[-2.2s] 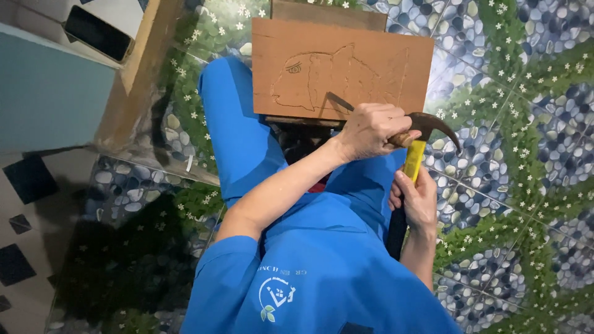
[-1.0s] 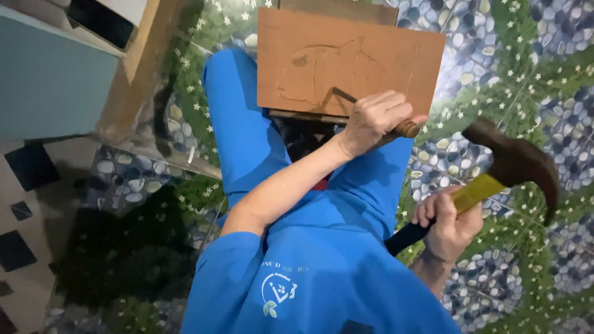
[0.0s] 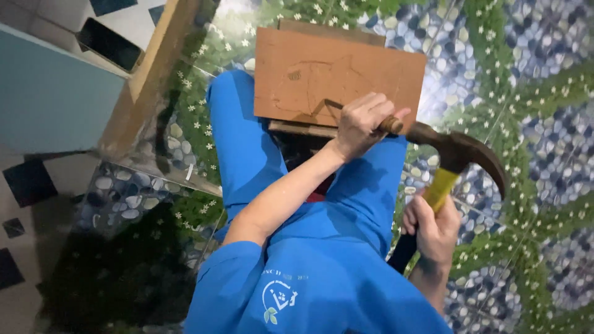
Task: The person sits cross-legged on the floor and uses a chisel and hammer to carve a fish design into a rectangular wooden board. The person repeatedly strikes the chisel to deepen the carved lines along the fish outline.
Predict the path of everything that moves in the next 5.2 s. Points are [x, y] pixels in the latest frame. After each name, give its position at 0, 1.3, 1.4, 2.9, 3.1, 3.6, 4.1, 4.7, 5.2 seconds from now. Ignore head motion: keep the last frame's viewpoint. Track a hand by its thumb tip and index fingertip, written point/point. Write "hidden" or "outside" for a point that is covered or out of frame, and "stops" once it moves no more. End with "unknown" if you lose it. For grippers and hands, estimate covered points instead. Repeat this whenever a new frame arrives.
claw hammer with yellow and black handle: [440, 187] [453, 188] [452, 188] [440, 187] [458, 189] [460, 184] [452, 182] [428, 119] [472, 170]
wood-handled chisel: [363, 115] [365, 117] [364, 117] [365, 114] [368, 114] [365, 109] [374, 122] [264, 48] [321, 140]
wooden board with carved fish: [338, 81] [338, 81] [338, 81] [338, 81] [338, 81] [338, 81] [338, 81] [337, 76] [341, 104]
left hand: [408, 111]/[382, 123] [411, 123]/[388, 130] [411, 123]/[387, 130] [408, 118]/[398, 124] [413, 116]/[400, 123] [413, 111]/[389, 119] [419, 132]/[404, 131] [272, 58]/[250, 27] [349, 139]/[367, 146]
right hand: [420, 195]/[416, 201] [427, 194]/[425, 199] [427, 195]/[424, 199] [419, 194]/[418, 204] [429, 191]/[423, 199] [437, 189]/[433, 196] [429, 189]/[428, 193] [408, 125]/[415, 123] [446, 171]/[455, 168]

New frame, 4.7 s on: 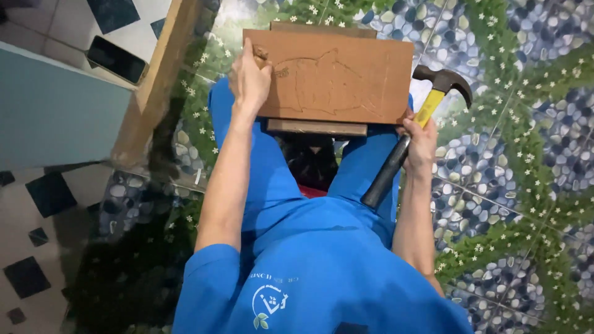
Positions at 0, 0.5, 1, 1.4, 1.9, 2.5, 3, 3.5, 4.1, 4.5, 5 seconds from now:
claw hammer with yellow and black handle: [425, 113] [470, 160] [470, 176] [467, 176] [489, 203] [450, 211] [428, 197] [422, 162] [395, 144] [403, 134] [393, 142]
wood-handled chisel: [259, 58] [316, 139] [355, 153] [359, 151] [358, 150] [358, 144] [355, 139] [317, 118] [255, 88] [261, 88] [270, 91]
wooden board with carved fish: [329, 78] [334, 104] [334, 104] [334, 104] [334, 104] [334, 104] [334, 104] [334, 104] [332, 107] [336, 101] [339, 102]
left hand: [267, 66]/[244, 39] [342, 137]/[360, 142] [401, 166]/[379, 167] [404, 164]/[383, 164] [398, 160]/[375, 161] [399, 151]/[379, 156] [381, 147]/[380, 152] [351, 101]/[341, 124] [270, 91]/[257, 85] [275, 88]/[263, 84] [292, 84]/[285, 80]
right hand: [405, 120]/[412, 118] [444, 163]/[452, 160] [446, 182]/[448, 184] [443, 183]/[445, 184] [454, 202]/[452, 216] [429, 221]/[428, 223] [411, 207]/[412, 209] [405, 169]/[406, 172] [385, 150]/[384, 151] [393, 142]/[392, 138] [382, 149]/[380, 148]

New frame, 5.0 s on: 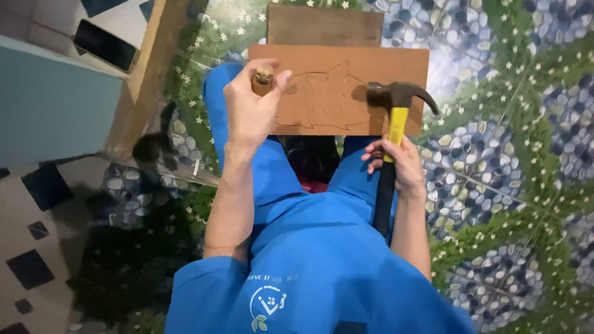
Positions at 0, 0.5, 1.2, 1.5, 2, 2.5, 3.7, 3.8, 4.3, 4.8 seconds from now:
claw hammer with yellow and black handle: [394, 134] [392, 131] [391, 132] [391, 132] [394, 131] [398, 135] [448, 199] [440, 197] [446, 193] [442, 188]
wood-handled chisel: [263, 82] [306, 108] [304, 114] [312, 92] [344, 121] [346, 133] [351, 115] [351, 117] [350, 112] [350, 110]
left hand: [287, 74]/[279, 69] [344, 106]/[329, 86] [339, 120]/[329, 93] [322, 105]/[324, 86] [368, 129]/[376, 117] [379, 146]/[366, 148] [394, 118]/[370, 130] [396, 118]/[373, 129] [396, 110]/[373, 124] [394, 107]/[372, 122]
right hand: [383, 141]/[381, 140] [380, 140]/[378, 140] [379, 141]/[375, 140] [379, 141]/[377, 140] [382, 140]/[377, 138] [387, 146]/[386, 145] [426, 198]/[419, 204] [421, 199]/[413, 208] [428, 193]/[421, 197] [421, 189]/[414, 195]

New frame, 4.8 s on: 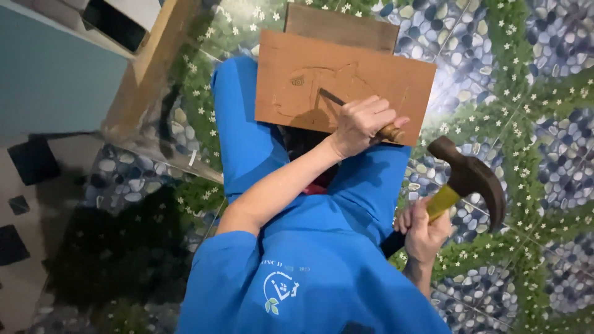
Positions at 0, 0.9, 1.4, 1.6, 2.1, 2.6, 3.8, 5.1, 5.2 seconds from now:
claw hammer with yellow and black handle: [441, 201] [433, 193] [436, 199] [448, 203] [430, 191] [431, 190] [434, 193] [424, 192] [424, 191]
wood-handled chisel: [362, 115] [362, 111] [359, 111] [358, 110] [360, 108] [357, 114] [352, 116] [348, 113] [346, 110]
left hand: [406, 116]/[382, 129] [408, 113]/[385, 126] [405, 114]/[382, 122] [403, 113]/[381, 125] [404, 111]/[383, 123] [402, 117]/[380, 127] [396, 127]/[375, 132] [391, 114]/[368, 127] [394, 115]/[368, 123]
right hand: [421, 200]/[413, 205] [417, 196]/[412, 203] [417, 202]/[412, 208] [427, 202]/[421, 205] [415, 194]/[412, 203] [415, 193]/[411, 197] [416, 194]/[411, 198] [409, 197]/[404, 201] [407, 196]/[402, 202]

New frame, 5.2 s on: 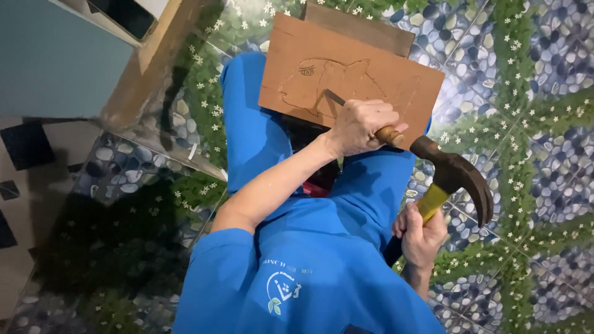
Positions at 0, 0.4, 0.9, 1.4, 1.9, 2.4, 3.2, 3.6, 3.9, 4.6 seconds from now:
claw hammer with yellow and black handle: [431, 201] [437, 212] [425, 202] [424, 196] [439, 200] [435, 195] [435, 200] [424, 189] [438, 161] [404, 119]
wood-handled chisel: [362, 117] [363, 115] [361, 112] [363, 107] [368, 117] [360, 108] [359, 109] [356, 106] [265, 34] [280, 83]
wooden board with carved fish: [349, 82] [349, 82] [349, 82] [349, 82] [349, 82] [349, 82] [349, 82] [349, 82] [349, 82] [363, 81]
left hand: [410, 126]/[382, 132] [410, 128]/[386, 131] [407, 123]/[381, 126] [410, 116]/[388, 121] [413, 124]/[388, 134] [404, 116]/[384, 124] [392, 125]/[384, 128] [397, 115]/[381, 122] [282, 28]/[279, 21] [289, 92]/[275, 61]
right hand: [414, 206]/[408, 211] [418, 209]/[410, 218] [406, 202]/[398, 219] [409, 196]/[403, 214] [420, 200]/[415, 205] [416, 197]/[412, 200] [415, 196]/[403, 212] [409, 193]/[407, 203] [417, 163]/[422, 169] [391, 117]/[391, 122]

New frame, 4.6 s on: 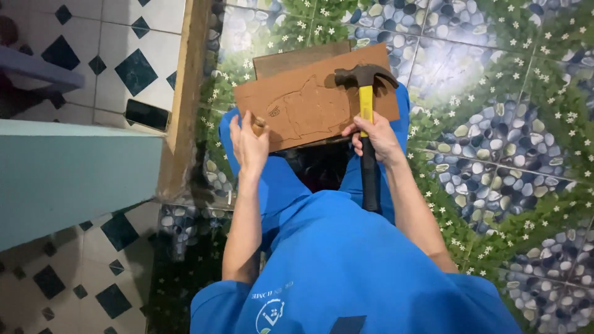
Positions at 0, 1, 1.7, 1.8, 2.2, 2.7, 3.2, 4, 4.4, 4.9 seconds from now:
claw hammer with yellow and black handle: [366, 113] [369, 109] [368, 109] [369, 109] [368, 110] [354, 111] [352, 126] [373, 143] [401, 160] [405, 167]
wood-handled chisel: [257, 126] [295, 152] [297, 148] [299, 147] [308, 111] [296, 107] [287, 101] [315, 126] [322, 136] [321, 133]
left hand: [266, 130]/[247, 112] [321, 147]/[311, 116] [320, 147]/[313, 118] [320, 147]/[313, 119] [336, 109]/[329, 95] [320, 90]/[315, 94] [312, 80]/[309, 90] [348, 116]/[332, 126] [358, 139]/[347, 137] [353, 127]/[346, 133]
right hand: [354, 116]/[356, 120] [358, 114]/[356, 126] [354, 115]/[357, 116] [355, 115]/[356, 116] [356, 114]/[357, 117] [347, 121]/[349, 123] [344, 138]/[350, 129] [364, 153]/[368, 162] [389, 167]/[389, 178] [393, 174]/[390, 182]

